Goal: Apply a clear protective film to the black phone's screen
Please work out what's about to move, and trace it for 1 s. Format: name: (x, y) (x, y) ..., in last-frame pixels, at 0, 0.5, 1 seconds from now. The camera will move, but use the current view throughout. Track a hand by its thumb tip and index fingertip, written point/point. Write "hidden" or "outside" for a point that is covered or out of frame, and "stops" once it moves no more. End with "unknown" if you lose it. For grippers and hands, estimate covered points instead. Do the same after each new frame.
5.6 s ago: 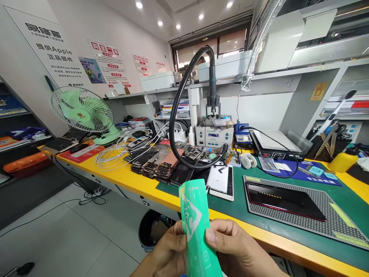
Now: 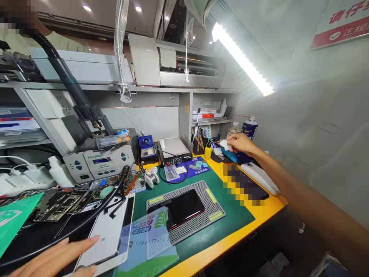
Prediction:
clear protective film: hidden (130, 182) (114, 187)
small white cleaning cloth: (225, 145) (200, 175) (163, 203)
right hand: (223, 143)/(224, 142) (201, 174)/(200, 175) (159, 199)/(162, 203)

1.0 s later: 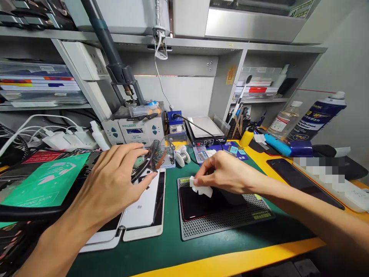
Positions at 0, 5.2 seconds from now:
small white cleaning cloth: (201, 187) (277, 161)
right hand: (197, 183)/(198, 187) (282, 153)/(279, 157)

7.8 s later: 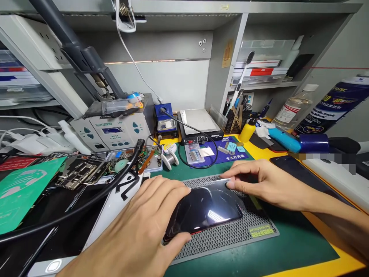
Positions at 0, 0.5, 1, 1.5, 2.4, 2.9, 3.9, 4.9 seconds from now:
left hand: (183, 228)/(192, 194) (180, 228)/(193, 195) (182, 227)/(192, 194) (179, 226)/(190, 193) (163, 194)/(168, 198) (164, 193)/(166, 201) stops

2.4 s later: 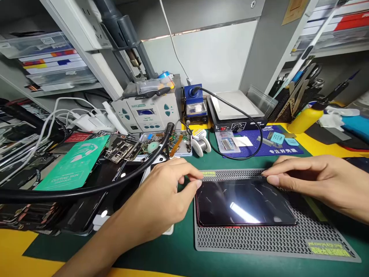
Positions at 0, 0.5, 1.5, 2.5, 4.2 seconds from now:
right hand: (268, 180)/(263, 179) (273, 181)/(268, 180) (276, 184)/(272, 182) (271, 183)/(267, 180) (268, 182)/(261, 178)

